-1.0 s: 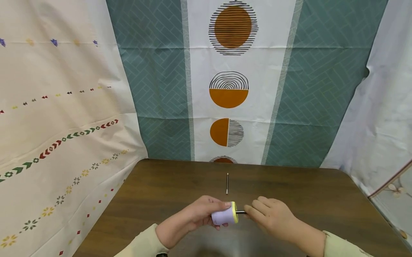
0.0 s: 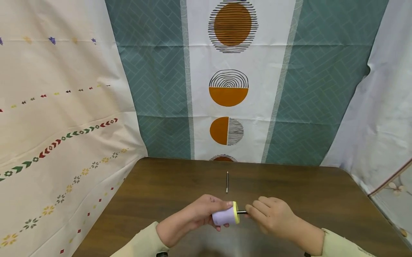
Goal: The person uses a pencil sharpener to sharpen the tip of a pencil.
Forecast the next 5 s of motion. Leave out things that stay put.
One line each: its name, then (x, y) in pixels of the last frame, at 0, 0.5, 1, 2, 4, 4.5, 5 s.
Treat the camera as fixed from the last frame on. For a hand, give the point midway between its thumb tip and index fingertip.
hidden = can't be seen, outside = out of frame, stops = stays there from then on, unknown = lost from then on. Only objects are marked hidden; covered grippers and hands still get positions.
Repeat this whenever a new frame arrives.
left hand: (232, 209) (236, 215) (229, 208) (233, 211) (233, 209) (237, 219) (234, 210)
right hand: (244, 211) (246, 221) (240, 210) (242, 212) (240, 208) (242, 217) (240, 211)

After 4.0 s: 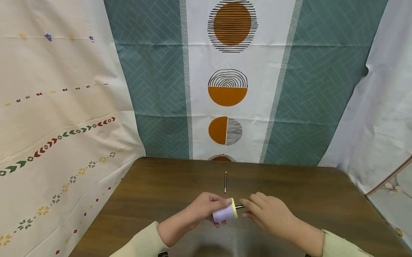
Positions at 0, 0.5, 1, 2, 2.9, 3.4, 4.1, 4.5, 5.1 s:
left hand: (232, 209) (236, 219) (233, 210) (235, 212) unknown
right hand: (239, 209) (241, 217) (239, 211) (239, 210) unknown

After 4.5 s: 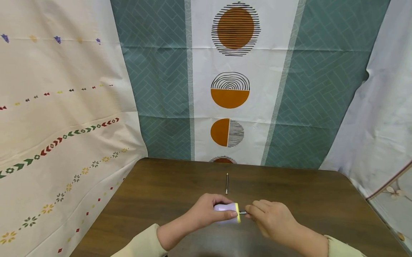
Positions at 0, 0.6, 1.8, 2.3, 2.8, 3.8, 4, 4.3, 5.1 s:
purple pencil sharpener with yellow lid: (227, 211) (227, 209) (219, 202) (216, 201) (212, 199) (202, 200) (201, 201) (199, 201) (198, 203)
black pencil: (247, 213) (248, 211) (254, 205) (256, 206) (260, 205) (267, 205) (269, 203) (270, 202) (268, 194)
left hand: (234, 212) (234, 211) (224, 204) (222, 203) (218, 201) (208, 201) (207, 201) (205, 202) (204, 204)
right hand: (244, 214) (244, 213) (251, 208) (253, 209) (257, 208) (265, 208) (266, 206) (268, 205) (266, 198)

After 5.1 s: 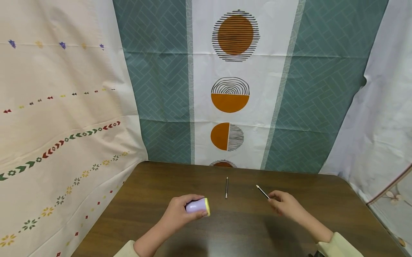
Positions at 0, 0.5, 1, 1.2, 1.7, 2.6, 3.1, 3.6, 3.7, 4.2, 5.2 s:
black pencil: (268, 197) (268, 192) (266, 185) (265, 183) (261, 182) (254, 184) (252, 186) (250, 188) (250, 188) (248, 189) (247, 189)
right hand: (266, 202) (265, 194) (263, 187) (261, 185) (258, 183) (251, 185) (249, 190) (247, 191) (247, 191) stops

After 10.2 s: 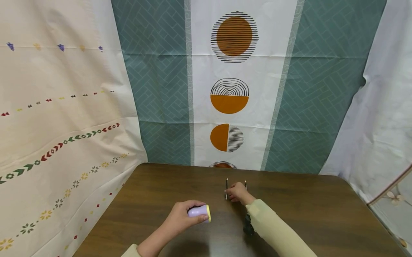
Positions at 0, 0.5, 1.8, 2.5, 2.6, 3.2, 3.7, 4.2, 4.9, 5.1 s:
black pencil: (227, 189) (227, 189) (227, 189) (227, 187) (226, 186) (225, 182) (226, 185) (232, 193) (237, 206) (237, 212)
right hand: (226, 191) (224, 193) (226, 195) (228, 192) (227, 192) (223, 185) (225, 190) (230, 198) (236, 212) (236, 216)

